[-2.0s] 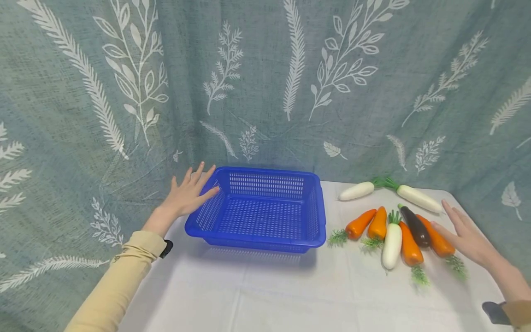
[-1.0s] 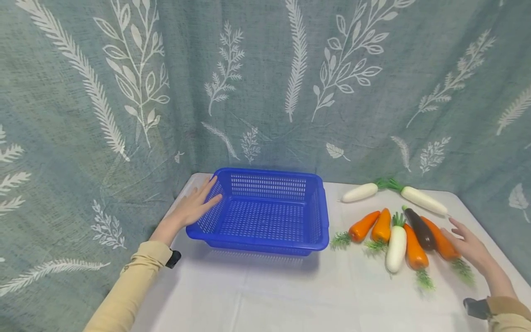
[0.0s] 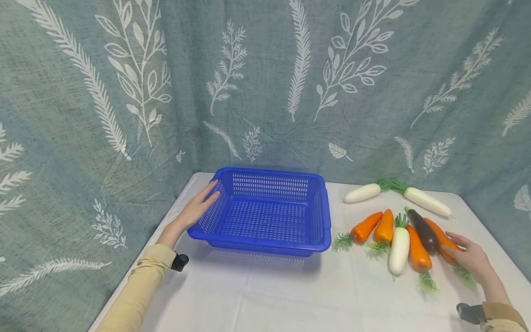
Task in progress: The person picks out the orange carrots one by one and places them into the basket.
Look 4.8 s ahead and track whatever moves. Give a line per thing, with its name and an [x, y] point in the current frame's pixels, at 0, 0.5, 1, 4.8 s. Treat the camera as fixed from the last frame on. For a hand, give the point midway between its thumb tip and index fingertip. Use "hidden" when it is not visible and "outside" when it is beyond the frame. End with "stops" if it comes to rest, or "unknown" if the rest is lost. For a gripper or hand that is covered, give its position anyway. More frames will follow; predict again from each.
orange carrot with green leaves: [444, 243] [444, 243] [444, 244] [383, 204]
right hand: [429, 236] [429, 238] [429, 239] [369, 197]

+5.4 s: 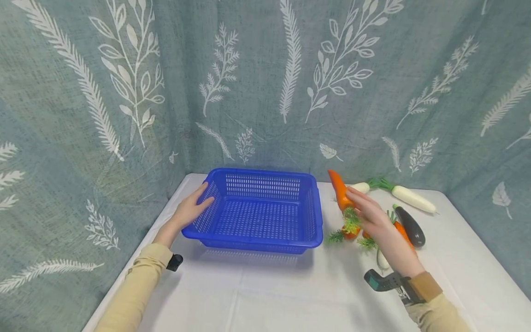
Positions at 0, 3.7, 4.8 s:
orange carrot with green leaves: [343, 195] [267, 218] [257, 217]
right hand: [334, 190] [258, 221] [251, 221]

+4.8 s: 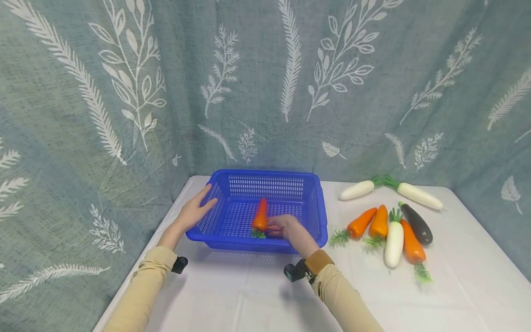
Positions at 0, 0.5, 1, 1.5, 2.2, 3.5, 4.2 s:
right hand: [255, 221] [256, 220] [260, 218] [259, 207] [273, 202] [323, 191] [356, 198]

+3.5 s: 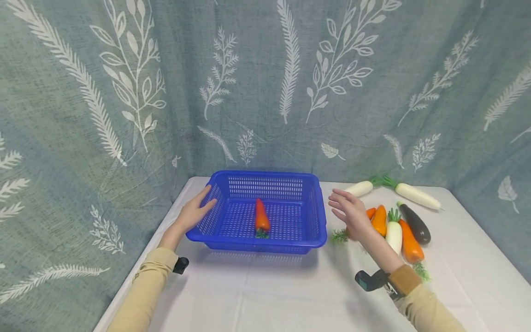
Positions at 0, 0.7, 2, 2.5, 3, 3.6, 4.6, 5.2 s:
orange carrot with green leaves: [360, 223] [360, 223] [354, 221] [349, 219] [349, 219] [349, 219] [349, 219] [349, 214]
right hand: [322, 191] [354, 199] [338, 211] [334, 215] [335, 215] [334, 215] [335, 216] [336, 210]

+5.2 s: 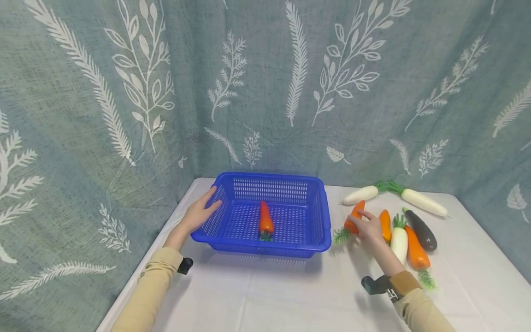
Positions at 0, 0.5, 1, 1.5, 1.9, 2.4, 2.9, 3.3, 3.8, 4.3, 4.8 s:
orange carrot with green leaves: [354, 219] [359, 209] [364, 201] [360, 200] [349, 201] [335, 201] [323, 200] [314, 197] [300, 200] [294, 199] [291, 204]
right hand: [341, 214] [347, 205] [351, 195] [346, 195] [337, 195] [325, 194] [313, 193] [304, 193] [292, 195] [285, 194] [281, 198]

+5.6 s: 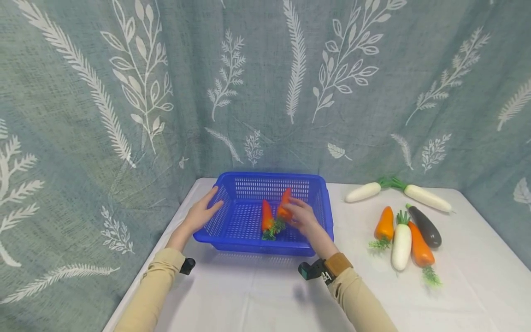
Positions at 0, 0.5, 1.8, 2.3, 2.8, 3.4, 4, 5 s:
orange carrot with green leaves: [285, 207] [282, 219] [281, 220] [277, 219] [273, 221] [275, 220] [276, 220] [282, 222]
right hand: [274, 201] [271, 212] [272, 220] [268, 223] [266, 224] [269, 222] [270, 219] [274, 209]

